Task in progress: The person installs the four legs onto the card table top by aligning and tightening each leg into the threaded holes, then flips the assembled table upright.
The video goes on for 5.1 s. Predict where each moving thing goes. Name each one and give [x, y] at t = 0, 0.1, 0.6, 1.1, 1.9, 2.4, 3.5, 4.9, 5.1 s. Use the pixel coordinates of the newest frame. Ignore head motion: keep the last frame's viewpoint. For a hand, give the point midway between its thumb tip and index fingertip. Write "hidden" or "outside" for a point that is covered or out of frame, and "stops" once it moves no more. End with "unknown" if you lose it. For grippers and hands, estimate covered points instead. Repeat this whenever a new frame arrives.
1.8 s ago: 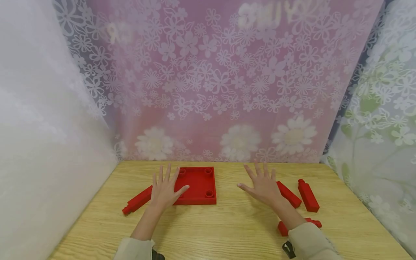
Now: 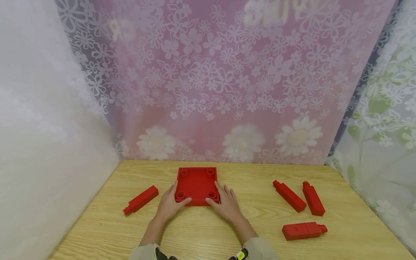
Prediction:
red square table top: [197, 186] [197, 187] [199, 188] [203, 191] [209, 196] [213, 198] [222, 203] [227, 204] [227, 204]
left hand: [188, 188] [188, 189] [191, 191] [194, 194] [200, 198] [204, 201] [212, 205] [216, 206] [217, 207]
right hand: [215, 189] [215, 190] [217, 192] [221, 194] [228, 199] [233, 203] unknown

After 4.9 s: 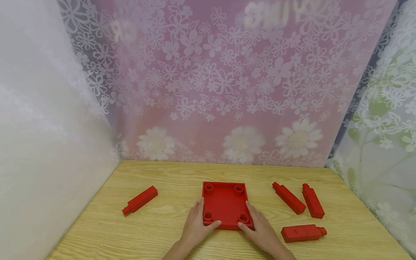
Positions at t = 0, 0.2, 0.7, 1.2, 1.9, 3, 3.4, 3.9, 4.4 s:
red table leg: [303, 233] [303, 233] [303, 233] [303, 233] [303, 233] [289, 220] [276, 209] [260, 196] [244, 187]
right hand: [246, 210] [246, 210] [248, 211] [249, 210] [287, 225] [280, 212] [270, 198] [257, 183] [245, 176]

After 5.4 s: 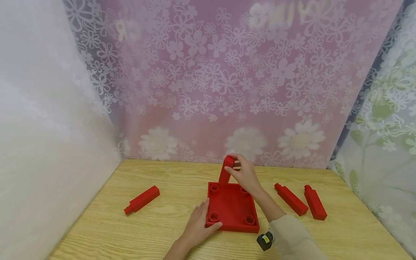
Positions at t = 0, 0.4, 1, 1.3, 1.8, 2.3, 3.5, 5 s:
red table leg: [226, 171] [220, 171] [216, 176] stops
right hand: [231, 161] [225, 160] [220, 165] stops

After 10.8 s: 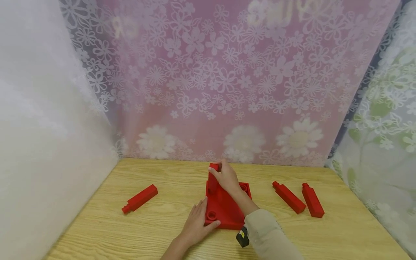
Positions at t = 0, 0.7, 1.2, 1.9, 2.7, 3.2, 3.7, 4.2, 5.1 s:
red table leg: [289, 197] [289, 197] [289, 197] [289, 197] [289, 196] [289, 196] [285, 192] [274, 188] [260, 186]
right hand: [216, 167] [227, 162] [267, 170] [292, 190] [295, 199] [296, 199] [293, 194] [282, 189] [268, 186]

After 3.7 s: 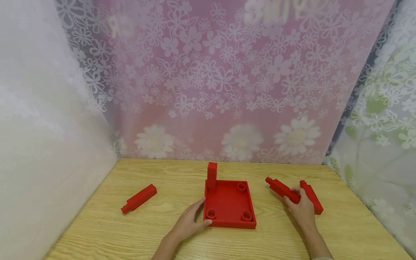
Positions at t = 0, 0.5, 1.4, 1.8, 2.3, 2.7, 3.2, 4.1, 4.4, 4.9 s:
red table leg: [283, 190] [272, 186] [258, 184] [256, 185] [250, 179] [246, 176] [244, 176] stops
right hand: [291, 192] [280, 187] [266, 184] [263, 184] [256, 173] [250, 167] [246, 164] stops

